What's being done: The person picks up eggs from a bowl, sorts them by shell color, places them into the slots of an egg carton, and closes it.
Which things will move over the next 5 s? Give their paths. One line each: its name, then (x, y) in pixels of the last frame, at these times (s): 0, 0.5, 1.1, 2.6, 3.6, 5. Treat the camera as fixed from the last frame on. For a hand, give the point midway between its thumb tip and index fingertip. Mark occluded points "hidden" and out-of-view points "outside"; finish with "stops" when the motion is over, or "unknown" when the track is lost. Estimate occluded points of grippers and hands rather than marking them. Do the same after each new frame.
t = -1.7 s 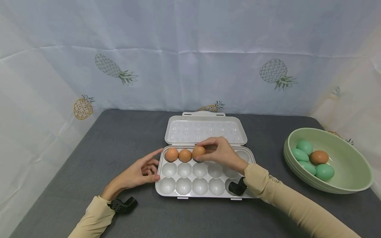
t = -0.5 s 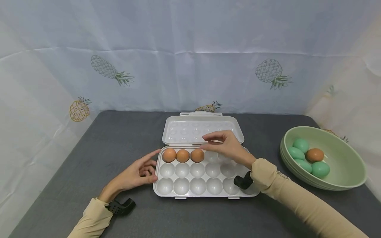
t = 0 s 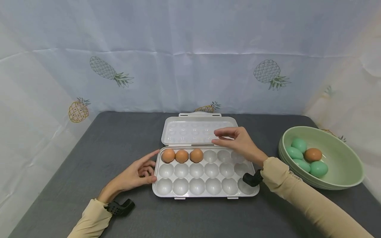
right hand: (215, 139) (228, 135) (250, 133) (307, 141) unknown

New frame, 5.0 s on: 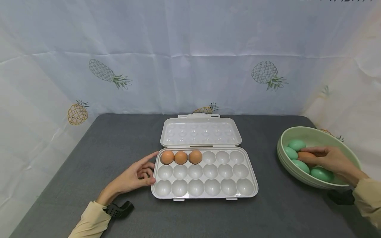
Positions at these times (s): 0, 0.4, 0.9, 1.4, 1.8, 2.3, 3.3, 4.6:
brown egg: (307, 157) (305, 152) (299, 146) (287, 138) (273, 133) (255, 133) (223, 139) (210, 155)
right hand: (303, 155) (305, 150) (301, 143) (289, 137) (274, 131) (254, 131) (220, 138) (208, 155)

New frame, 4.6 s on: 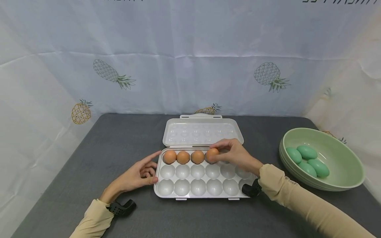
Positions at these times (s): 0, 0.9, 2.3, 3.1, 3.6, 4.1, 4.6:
right hand: (210, 155) (208, 159) (246, 136) (293, 138) (311, 143) (304, 151) (294, 153)

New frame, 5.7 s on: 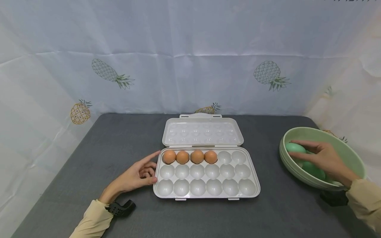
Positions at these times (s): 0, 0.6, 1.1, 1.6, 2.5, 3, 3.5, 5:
green egg: (295, 149) (288, 141) (263, 138) (238, 141) (206, 145) (191, 149) (174, 153) (167, 171)
right hand: (294, 149) (287, 141) (259, 139) (235, 141) (201, 147) (186, 151) (167, 155) (162, 176)

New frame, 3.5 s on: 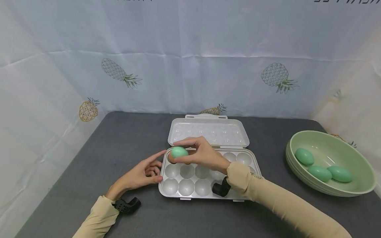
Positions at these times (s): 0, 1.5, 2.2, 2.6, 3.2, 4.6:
green egg: (180, 153) (172, 170) stops
right hand: (173, 154) (168, 175) (179, 150) (199, 145) (218, 144) (309, 146)

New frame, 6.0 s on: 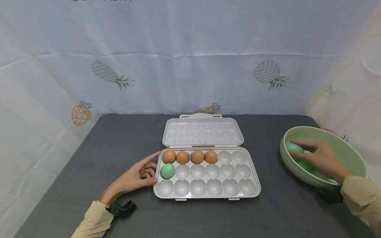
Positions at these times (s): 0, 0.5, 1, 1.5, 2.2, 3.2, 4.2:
green egg: (295, 149) (295, 146) (297, 143) (280, 140) (257, 144) (224, 147) (197, 154)
right hand: (293, 149) (293, 148) (296, 145) (279, 140) (254, 144) (222, 148) (191, 156)

